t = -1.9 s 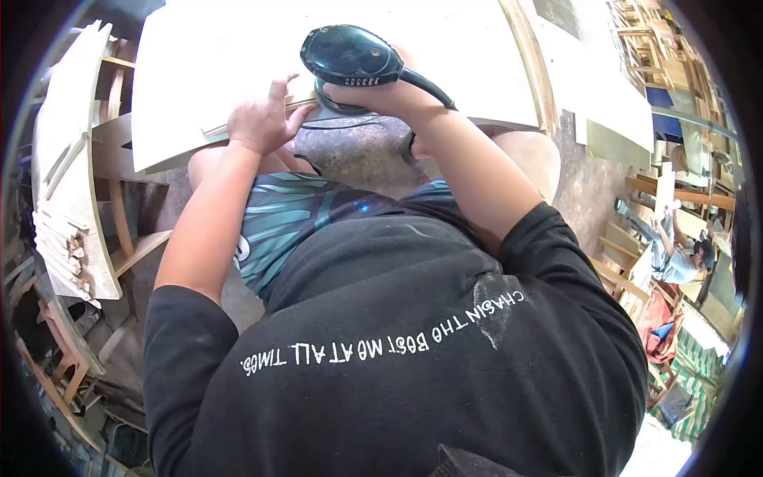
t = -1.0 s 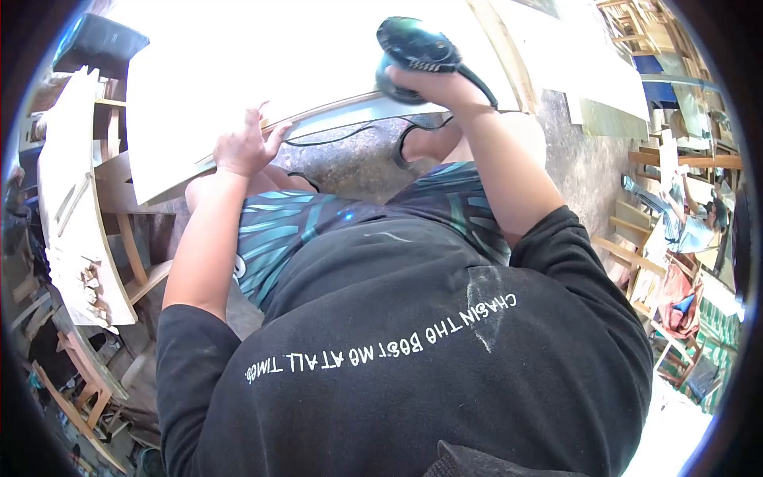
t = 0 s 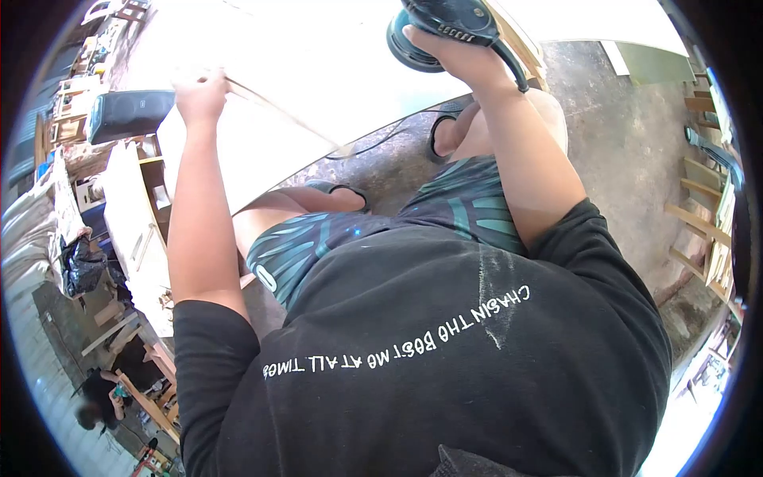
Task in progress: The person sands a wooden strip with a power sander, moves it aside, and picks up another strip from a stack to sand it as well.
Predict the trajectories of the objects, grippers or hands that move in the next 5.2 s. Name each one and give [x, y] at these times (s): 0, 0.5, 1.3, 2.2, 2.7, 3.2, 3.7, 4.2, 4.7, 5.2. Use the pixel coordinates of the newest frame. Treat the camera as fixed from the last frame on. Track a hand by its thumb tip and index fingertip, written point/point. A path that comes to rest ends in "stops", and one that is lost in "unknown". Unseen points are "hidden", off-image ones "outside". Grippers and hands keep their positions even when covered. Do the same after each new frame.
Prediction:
teal and black power sander: [441, 26] [436, 30] [404, 63] [384, 82] [332, 106] [289, 132] [286, 135] [277, 148] [339, 106] [313, 124]
thin wooden strip: [265, 104] [289, 140] [307, 153] [299, 150] [293, 156] [287, 159] [287, 159] [276, 167] [289, 158] [291, 156]
left hand: [215, 64]/[216, 77] [242, 160]/[224, 157] [281, 179]/[266, 153] [277, 174]/[264, 149] stops
right hand: [410, 32]/[417, 1] [401, 39]/[409, 14] [379, 94]/[389, 62] [365, 118]/[373, 87] [319, 146]/[322, 110] [281, 165]/[281, 137] [282, 170]/[276, 138] [275, 183]/[262, 148] [337, 148]/[325, 108] [306, 156]/[299, 116]

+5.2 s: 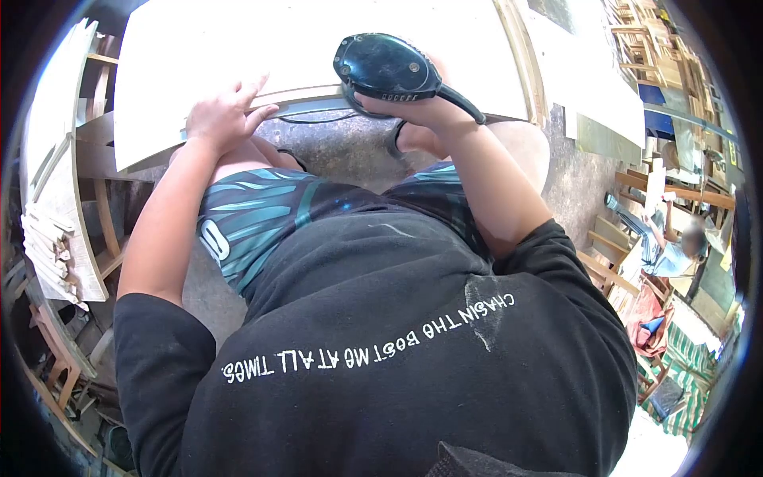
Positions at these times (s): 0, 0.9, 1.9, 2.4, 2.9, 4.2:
teal and black power sander: [384, 72] [391, 66] [481, 71] [413, 64] [409, 63] [422, 61]
right hand: [359, 100]/[366, 56] [364, 92]/[368, 61] [446, 79]/[459, 59] [379, 84]/[388, 60] [377, 82]/[391, 53] [387, 78]/[395, 58]

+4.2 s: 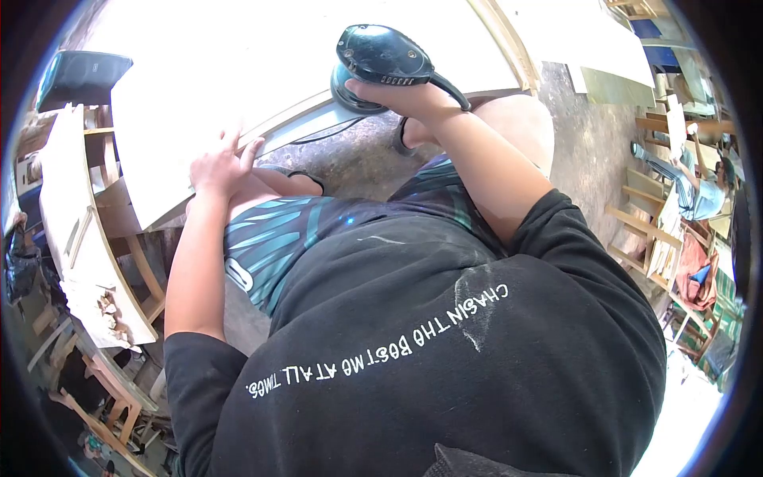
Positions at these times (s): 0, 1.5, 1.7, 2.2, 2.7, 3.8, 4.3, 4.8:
teal and black power sander: [379, 62] [400, 31] [362, 42] [258, 69] [391, 4] [396, 7] [269, 59] [406, 9]
thin wooden strip: [284, 116] [283, 109] [276, 102] [298, 82] [284, 98] [285, 99] [258, 113] [288, 95]
left hand: [259, 141]/[238, 119] [228, 128]/[216, 118] [237, 124]/[219, 115] [248, 126]/[219, 103] [250, 126]/[220, 103] [251, 122]/[217, 97] [254, 117]/[221, 92] [256, 121]/[220, 109]
right hand: [348, 91]/[355, 67] [364, 42]/[377, 34] [327, 65]/[339, 47] [254, 92]/[255, 80] [353, 15]/[377, 6] [361, 18]/[382, 10] [259, 83]/[263, 67] [367, 21]/[396, 13]

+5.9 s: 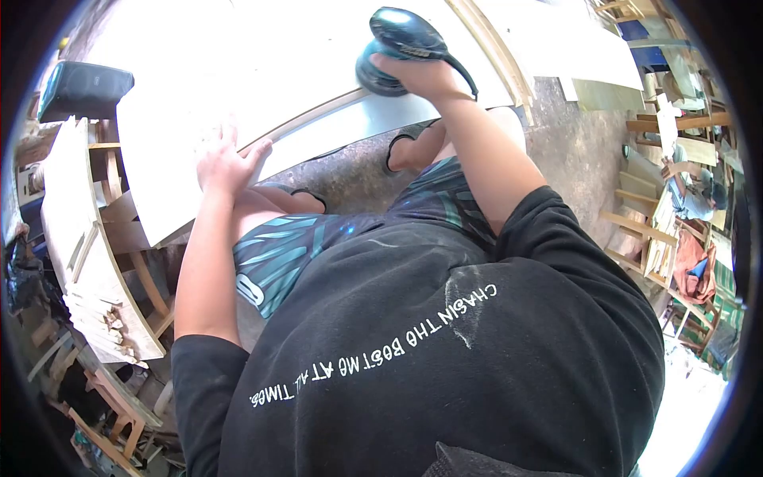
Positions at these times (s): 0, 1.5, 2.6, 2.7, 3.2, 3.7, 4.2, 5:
teal and black power sander: [403, 43] [464, 48] [419, 54] [409, 52] [307, 91] [411, 41] [295, 95] [317, 83]
thin wooden strip: [298, 122] [291, 136] [298, 115] [294, 117] [277, 131] [298, 116] [268, 135] [280, 124]
left hand: [266, 143]/[229, 118] [244, 133]/[235, 142] [264, 145]/[251, 140] stops
right hand: [371, 60]/[385, 44] [433, 49]/[443, 37] [389, 62]/[396, 52] [389, 51]/[382, 55] [286, 116]/[297, 98] [379, 51]/[396, 48] [281, 118]/[283, 102] [295, 111]/[300, 94]

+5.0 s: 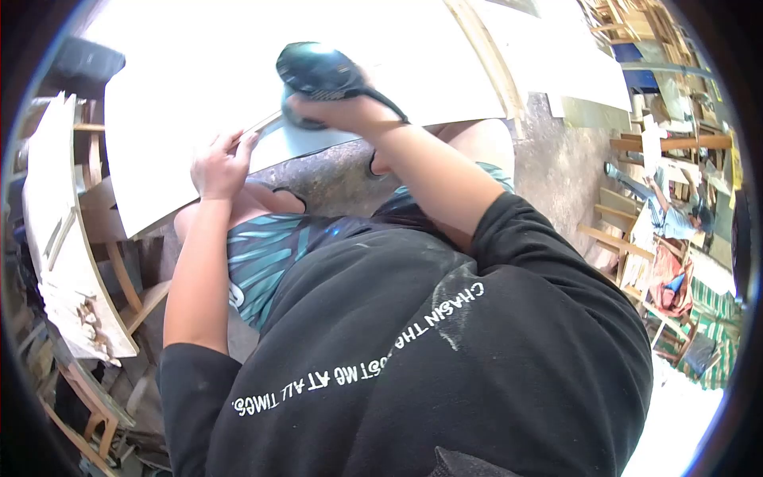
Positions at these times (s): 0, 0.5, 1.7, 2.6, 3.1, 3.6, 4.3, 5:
teal and black power sander: [318, 78] [401, 45] [345, 69] [469, 75] [438, 67] [349, 86] [391, 57] [428, 58]
thin wooden strip: [272, 118] [293, 106] [287, 109] [304, 111] [304, 125] [287, 129] [292, 125] [305, 120]
right hand: [293, 104]/[299, 88] [367, 55]/[387, 48] [315, 92]/[325, 70] [436, 74]/[447, 63] [406, 77]/[421, 65] [320, 111]/[331, 85] [361, 72]/[385, 62] [400, 67]/[421, 68]

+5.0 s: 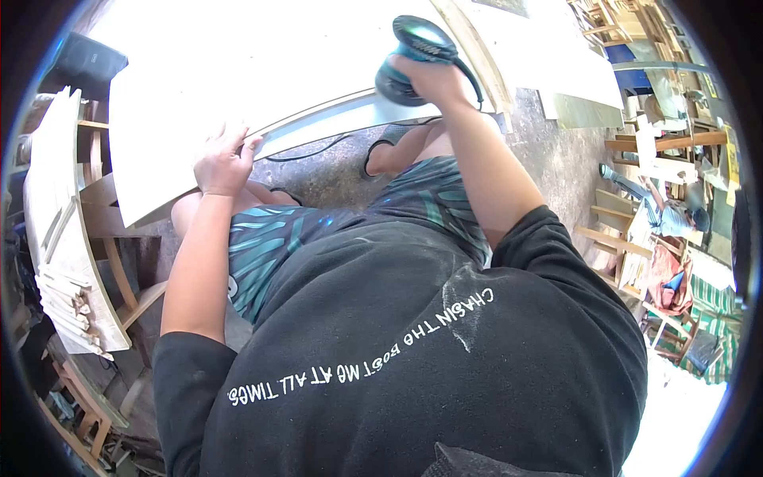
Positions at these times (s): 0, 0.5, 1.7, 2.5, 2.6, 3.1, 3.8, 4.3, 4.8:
teal and black power sander: [417, 54] [460, 81] [435, 93] [431, 90] [433, 90] [438, 90] [509, 96] [502, 99] [501, 103]
thin wooden strip: [300, 114] [271, 125] [243, 135] [67, 296] [56, 295] hidden hidden hidden hidden
thin wooden strip: hidden hidden hidden hidden hidden hidden [479, 45] [474, 47] [442, 51]
left hand: [254, 139]/[246, 126] [198, 164]/[188, 158] [186, 203]/[176, 191] [87, 323]/[87, 317] [74, 319]/[75, 311] [191, 127]/[184, 116] [451, 33]/[458, 31] [448, 31]/[462, 32] [427, 30]/[429, 26]
right hand: [390, 62]/[411, 65] [434, 77]/[449, 58] [409, 93]/[421, 75] [415, 84]/[427, 75] [414, 85]/[423, 78] [413, 100]/[429, 80] [489, 96]/[514, 78] [479, 97]/[507, 77] [476, 103]/[508, 79]

